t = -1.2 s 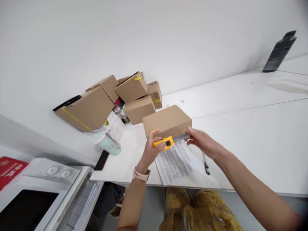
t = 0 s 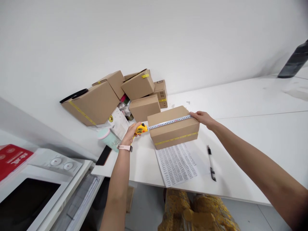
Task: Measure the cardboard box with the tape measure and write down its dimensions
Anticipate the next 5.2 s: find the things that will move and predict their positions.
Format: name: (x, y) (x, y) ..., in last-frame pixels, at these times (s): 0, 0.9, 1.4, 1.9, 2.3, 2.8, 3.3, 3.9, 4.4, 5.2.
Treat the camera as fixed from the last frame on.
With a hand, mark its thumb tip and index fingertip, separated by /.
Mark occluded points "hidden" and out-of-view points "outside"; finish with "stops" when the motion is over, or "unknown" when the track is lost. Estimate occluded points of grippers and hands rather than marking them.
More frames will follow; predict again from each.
yellow tape measure: (141, 130) (141, 130) (141, 127) (140, 126) (165, 158) (188, 138) (190, 143) (188, 148) (158, 156) (161, 149)
left hand: (142, 122)/(142, 126) (141, 123)/(142, 127) (142, 119)/(143, 123) (142, 119)/(143, 123) (166, 149)/(170, 147) (182, 126)/(187, 132) (185, 129)/(190, 136) (184, 134)/(187, 139) (163, 152)/(157, 147) (160, 141)/(161, 140)
right hand: (188, 113)/(195, 118) (188, 114)/(195, 118) (185, 112)/(191, 114) (185, 111)/(190, 114) (182, 102)/(189, 104) (180, 109)/(178, 106) (172, 108)/(170, 109) (169, 112)/(169, 111) (202, 107)/(196, 111) (188, 112)/(187, 108)

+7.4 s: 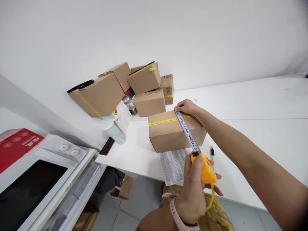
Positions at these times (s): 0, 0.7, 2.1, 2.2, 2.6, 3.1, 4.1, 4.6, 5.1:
yellow tape measure: (205, 169) (174, 164) (150, 158) (149, 154) (148, 168) (177, 204) (131, 147) (136, 136) (136, 126)
cardboard box with yellow tape stripe: (177, 130) (177, 130) (176, 131) (175, 129) (178, 136) (179, 138) (179, 138) (172, 118) (168, 123)
left hand: (200, 155)/(204, 158) (174, 161)/(170, 149) (151, 156)/(146, 146) (151, 155)/(145, 145) (151, 169)/(145, 156) (179, 228)/(180, 189) (124, 144)/(133, 141) (128, 132)/(134, 130) (140, 125)/(134, 120)
right hand: (175, 111)/(175, 111) (195, 95)/(193, 99) (203, 128)/(206, 128) (202, 132)/(206, 129) (213, 142)/(211, 142) (259, 151)/(260, 136) (223, 125)/(206, 129) (197, 130)/(196, 118) (201, 136)/(203, 131)

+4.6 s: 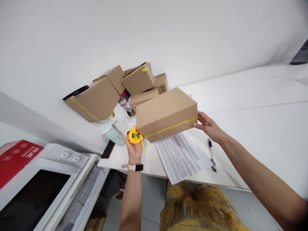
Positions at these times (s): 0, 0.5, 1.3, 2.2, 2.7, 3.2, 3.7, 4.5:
yellow tape measure: (135, 136) (134, 126) (155, 115) stops
cardboard box with yellow tape stripe: (167, 114) (165, 120) stops
black and clear pen: (212, 155) (212, 155) (211, 148) (192, 153) (194, 156) (195, 156) (198, 156) (201, 158)
left hand: (126, 132)/(133, 130) (137, 125)/(132, 121) (159, 119)/(157, 111) (193, 181)/(187, 162) (193, 183)/(189, 165) stops
right hand: (192, 123)/(190, 112) (197, 130)/(199, 124) (221, 147)/(215, 145) (188, 155)/(191, 156) (189, 159)/(196, 164) stops

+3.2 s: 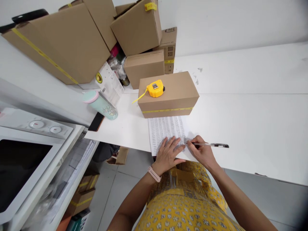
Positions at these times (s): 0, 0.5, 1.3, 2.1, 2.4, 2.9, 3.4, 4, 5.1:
black and clear pen: (208, 144) (210, 144) (210, 144) (211, 144) (210, 144) (211, 143) (212, 144) (210, 143) (206, 138)
right hand: (187, 141)/(192, 146) (188, 141)/(193, 146) (188, 141)/(193, 146) (189, 140)/(194, 145) (189, 140)/(194, 145) (189, 140)/(194, 145) (190, 140)/(195, 145) (190, 141)/(195, 145) (218, 135)/(212, 125)

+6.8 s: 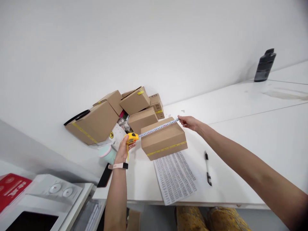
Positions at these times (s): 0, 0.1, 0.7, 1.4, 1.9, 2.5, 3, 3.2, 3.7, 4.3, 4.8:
yellow tape measure: (132, 138) (134, 138) (135, 138) (134, 140) (137, 145) (169, 149) (166, 145) (168, 145) (179, 158) (181, 162) (177, 157)
left hand: (129, 135)/(132, 136) (131, 134)/(133, 136) (133, 134)/(136, 137) (131, 136)/(134, 137) (137, 145)/(137, 144) (168, 145)/(168, 145) (169, 141)/(165, 142) (175, 144)/(163, 139) (181, 154)/(174, 149) (172, 153)/(180, 155) (170, 148)/(176, 149)
right hand: (175, 115)/(181, 120) (174, 118)/(180, 122) (174, 122)/(179, 124) (175, 124)/(178, 124) (174, 115)/(176, 116) (157, 123)/(160, 124) (157, 131)/(163, 135) (159, 136)/(168, 142) (158, 119)/(165, 122) (161, 120)/(163, 122) (161, 121)/(162, 122)

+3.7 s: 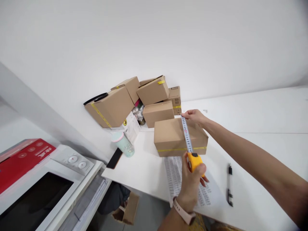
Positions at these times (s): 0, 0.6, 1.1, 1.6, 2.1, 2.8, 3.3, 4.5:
yellow tape measure: (195, 163) (197, 167) (193, 161) (149, 157) (144, 143) (200, 181) (201, 178) (207, 181)
cardboard box with yellow tape stripe: (180, 137) (180, 137) (180, 137) (180, 137) (185, 139) (186, 146) stops
left hand: (204, 163)/(193, 153) (196, 160)/(201, 163) (192, 153)/(197, 154) (156, 157)/(147, 151) (145, 142)/(144, 136) (207, 175)/(201, 171) (207, 171)/(204, 170) (212, 176)/(210, 174)
right hand: (178, 115)/(185, 120) (179, 117)/(182, 118) (179, 117)/(180, 119) (210, 125)/(207, 129) (205, 127)/(203, 120) (188, 115)/(181, 113) (181, 121)/(177, 121) (179, 122)/(181, 123)

